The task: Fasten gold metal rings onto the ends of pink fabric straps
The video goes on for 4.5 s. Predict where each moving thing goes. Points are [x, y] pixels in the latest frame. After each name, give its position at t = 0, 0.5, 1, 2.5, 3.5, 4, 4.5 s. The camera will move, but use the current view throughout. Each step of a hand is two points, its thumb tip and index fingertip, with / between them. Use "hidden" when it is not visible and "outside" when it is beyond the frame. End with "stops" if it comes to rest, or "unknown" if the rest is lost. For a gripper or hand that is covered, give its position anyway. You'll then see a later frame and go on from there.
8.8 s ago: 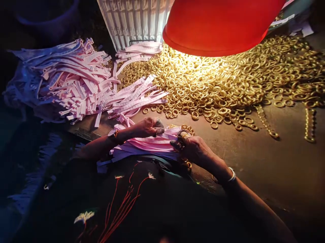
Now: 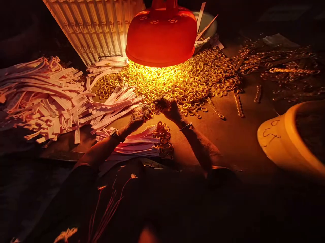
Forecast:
gold metal ring: [154, 107] [151, 108] [151, 110] [149, 112] [150, 111] [150, 111] [159, 130]
left hand: [156, 109]/[151, 113] [150, 107]/[146, 112] [152, 115]/[151, 116] [152, 115]/[145, 118] [153, 107]/[146, 114] [156, 107]/[146, 114] [159, 133]/[152, 136]
right hand: [152, 103]/[155, 106] [150, 105]/[150, 107] [149, 110]/[152, 111] [147, 112]/[154, 113] [149, 104]/[149, 107] unknown

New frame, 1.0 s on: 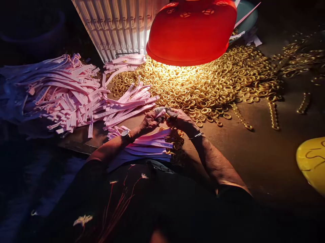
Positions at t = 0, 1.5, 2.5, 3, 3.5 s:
gold metal ring: [166, 113] [163, 115] [165, 114] [165, 114] [172, 135]
left hand: [167, 118]/[165, 118] [166, 117]/[158, 120] [168, 110]/[159, 116] [172, 110]/[161, 116] [174, 138]/[165, 141]

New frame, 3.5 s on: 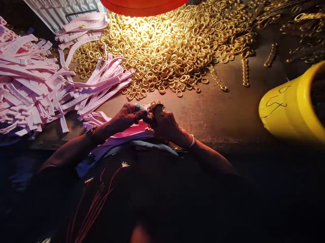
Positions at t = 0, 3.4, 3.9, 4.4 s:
gold metal ring: hidden hidden [142, 79] [136, 89]
left hand: [152, 113]/[144, 117] [135, 93]/[135, 100] [139, 79]/[131, 89] [136, 89]/[129, 93]

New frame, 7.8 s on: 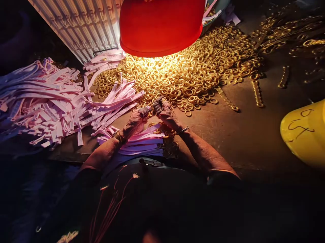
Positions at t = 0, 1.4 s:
gold metal ring: [152, 109] [157, 131]
left hand: [152, 103]/[148, 110] [159, 134]/[150, 137]

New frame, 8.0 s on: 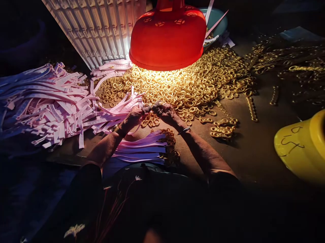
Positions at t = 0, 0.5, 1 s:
pink fabric strap: [140, 105] [145, 104] [150, 104]
right hand: [151, 107]/[158, 112] [155, 99]/[158, 107] [166, 95]/[165, 98]

